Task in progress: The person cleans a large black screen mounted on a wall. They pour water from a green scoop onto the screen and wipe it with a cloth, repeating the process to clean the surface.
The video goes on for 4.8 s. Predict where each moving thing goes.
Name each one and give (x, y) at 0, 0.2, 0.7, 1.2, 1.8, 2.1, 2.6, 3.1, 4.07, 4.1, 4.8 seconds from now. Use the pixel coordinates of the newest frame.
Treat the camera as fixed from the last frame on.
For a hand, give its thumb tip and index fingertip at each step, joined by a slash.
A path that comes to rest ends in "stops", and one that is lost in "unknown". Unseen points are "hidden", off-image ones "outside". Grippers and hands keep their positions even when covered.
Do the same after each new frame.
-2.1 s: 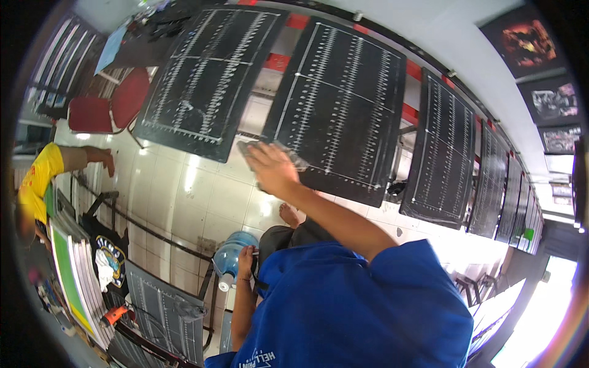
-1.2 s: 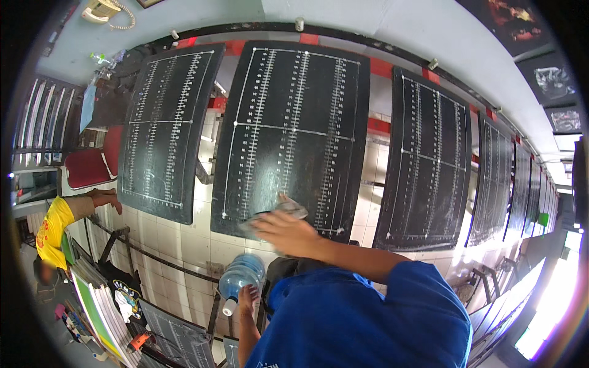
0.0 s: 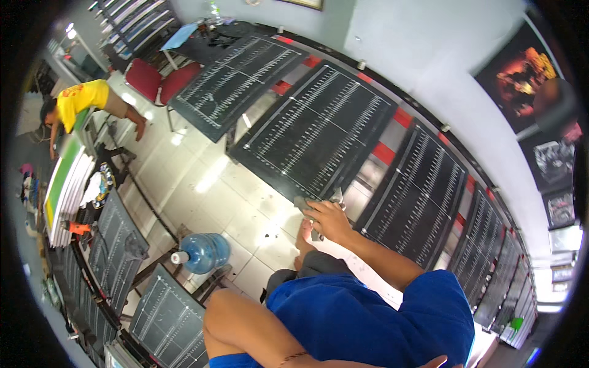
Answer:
gray wiping cloth: (318, 210) (368, 218) (414, 218) (424, 269) (416, 146) (428, 147) (441, 227) (453, 199) (419, 149) (410, 154) (449, 217)
left hand: outside/(419, 362) outside (292, 275)/(296, 273) (245, 299)/(246, 300) (277, 288)/(278, 291) (277, 296)/(277, 300) (277, 270)/(277, 274) (285, 282)/(286, 286) (289, 295)/(291, 299) (289, 295)/(291, 298) (292, 326)/(295, 325)
right hand: (314, 223)/(306, 213) (382, 210)/(375, 202) (390, 205)/(411, 197) (417, 273)/(426, 261) (402, 134)/(407, 124) (420, 137)/(425, 128) (438, 223)/(450, 218) (451, 190)/(461, 186) (403, 145)/(410, 134) (391, 149)/(399, 134) (446, 216)/(454, 206)

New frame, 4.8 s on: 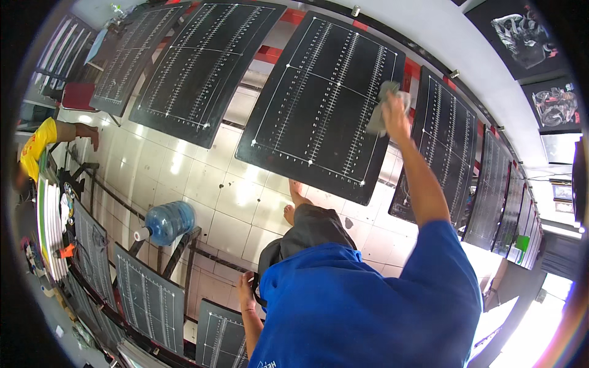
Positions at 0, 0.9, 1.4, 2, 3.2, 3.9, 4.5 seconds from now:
gray wiping cloth: (387, 109) (262, 138) (428, 200) (394, 178) (462, 132) (467, 123) (404, 194)
left hand: (244, 274)/(250, 272) (261, 237)/(265, 238) (308, 261)/(307, 264) (319, 252)/(318, 253) (467, 268)/(454, 264) (440, 252)/(441, 256) (322, 259)/(324, 251)
right hand: (382, 109)/(389, 94) (246, 167)/(234, 151) (420, 215)/(422, 201) (379, 198)/(380, 183) (455, 119)/(464, 116) (465, 113)/(473, 111) (395, 216)/(391, 202)

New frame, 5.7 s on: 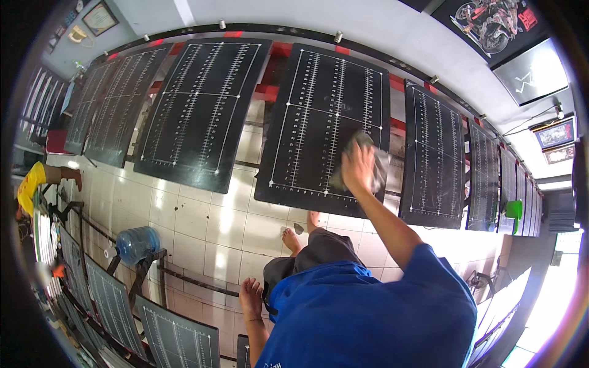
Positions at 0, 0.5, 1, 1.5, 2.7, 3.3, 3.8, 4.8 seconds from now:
gray wiping cloth: (361, 164) (362, 193) (430, 198) (444, 220) (418, 210) (396, 185) (416, 103) (412, 104)
left hand: (244, 282)/(249, 278) (249, 258)/(253, 260) (278, 247)/(280, 249) (306, 283)/(305, 286) (319, 260)/(320, 262) (332, 258)/(331, 258) (347, 303)/(343, 305) (335, 289)/(335, 290)
right hand: (346, 157)/(357, 143) (359, 204)/(359, 192) (430, 197)/(440, 188) (448, 217)/(454, 209) (424, 212)/(425, 201) (411, 181)/(410, 162) (412, 91)/(421, 84) (417, 93)/(420, 82)

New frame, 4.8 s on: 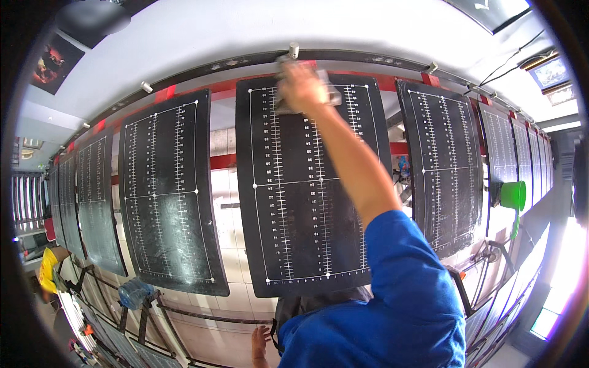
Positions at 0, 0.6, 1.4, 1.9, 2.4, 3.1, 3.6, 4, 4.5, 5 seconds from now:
gray wiping cloth: (306, 90) (386, 240) (393, 252) (459, 214) (406, 228) (392, 234) (466, 143) (443, 201) (396, 99) (398, 143)
left hand: (259, 327)/(265, 326) (262, 318)/(267, 315) (254, 297)/(258, 295) (283, 286)/(285, 285) (330, 318)/(326, 319) (326, 297)/(325, 295) (337, 312)/(335, 309) (328, 303)/(332, 301) (347, 306)/(349, 304) (352, 301)/(353, 300)
right hand: (283, 83)/(286, 62) (378, 253)/(389, 237) (395, 269)/(400, 257) (501, 214)/(499, 212) (406, 249)/(413, 230) (398, 254)/(394, 240) (465, 138)/(474, 129) (453, 204)/(454, 187) (396, 103)/(394, 83) (403, 153)/(398, 136)

